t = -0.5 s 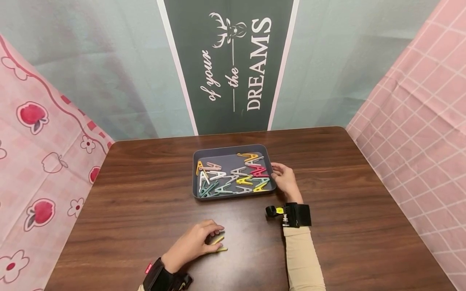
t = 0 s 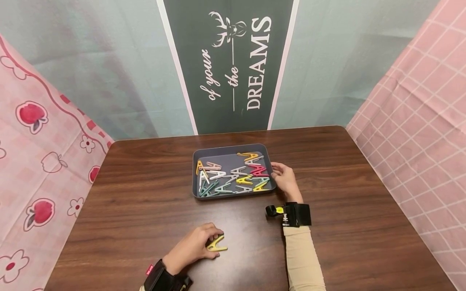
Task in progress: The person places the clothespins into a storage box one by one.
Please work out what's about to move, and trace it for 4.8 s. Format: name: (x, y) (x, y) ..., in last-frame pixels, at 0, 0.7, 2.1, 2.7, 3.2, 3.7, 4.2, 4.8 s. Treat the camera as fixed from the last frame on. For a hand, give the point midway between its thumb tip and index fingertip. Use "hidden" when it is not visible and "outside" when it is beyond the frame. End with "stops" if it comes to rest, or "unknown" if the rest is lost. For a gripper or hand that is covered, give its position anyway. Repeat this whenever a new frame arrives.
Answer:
yellow clothespin: (216, 245) (216, 244) (216, 202) (219, 188) (220, 177) (224, 168) (227, 162) (232, 155)
left hand: (225, 249) (224, 247) (225, 203) (226, 190) (227, 179) (229, 169) (232, 163) (236, 156)

